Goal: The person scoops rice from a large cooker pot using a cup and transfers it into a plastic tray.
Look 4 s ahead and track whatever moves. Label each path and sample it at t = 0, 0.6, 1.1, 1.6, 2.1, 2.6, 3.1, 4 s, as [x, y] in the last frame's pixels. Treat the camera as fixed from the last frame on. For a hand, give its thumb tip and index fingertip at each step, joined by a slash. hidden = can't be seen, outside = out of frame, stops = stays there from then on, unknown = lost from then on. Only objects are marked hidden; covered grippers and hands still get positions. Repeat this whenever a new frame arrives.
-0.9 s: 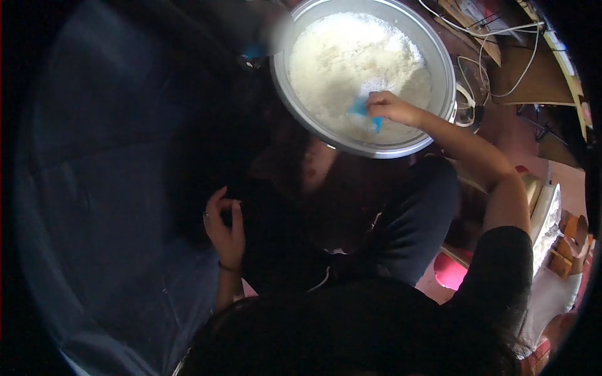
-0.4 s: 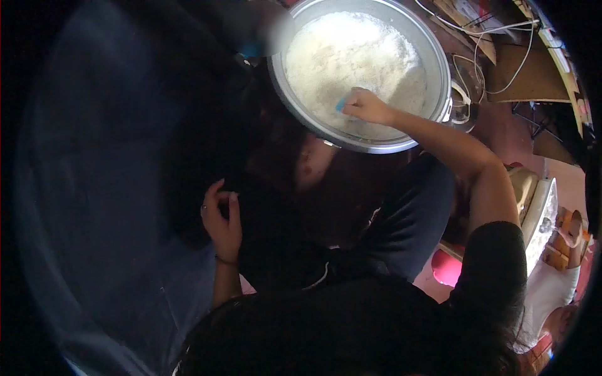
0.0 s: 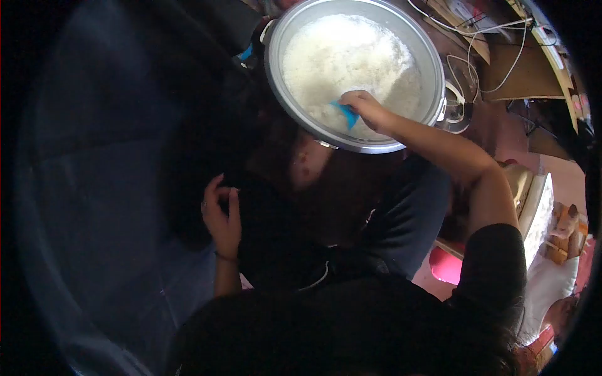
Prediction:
blue plastic measuring cup: [342, 114] [341, 84] [455, 82] [571, 238] [553, 236] [556, 236] [569, 242] [567, 239]
left hand: [234, 191]/[223, 178] [239, 175]/[230, 162] [257, 153]/[249, 141] [266, 141]/[261, 130] [269, 140]/[264, 131] [267, 141]/[262, 130] [268, 142]/[262, 129] [264, 147]/[257, 133]
right hand: [341, 102]/[339, 108] [361, 68]/[365, 78] [481, 94]/[480, 107] [572, 245]/[569, 245] [536, 250]/[537, 251] [540, 250]/[541, 247] [556, 251]/[555, 251] [575, 235]/[570, 237]

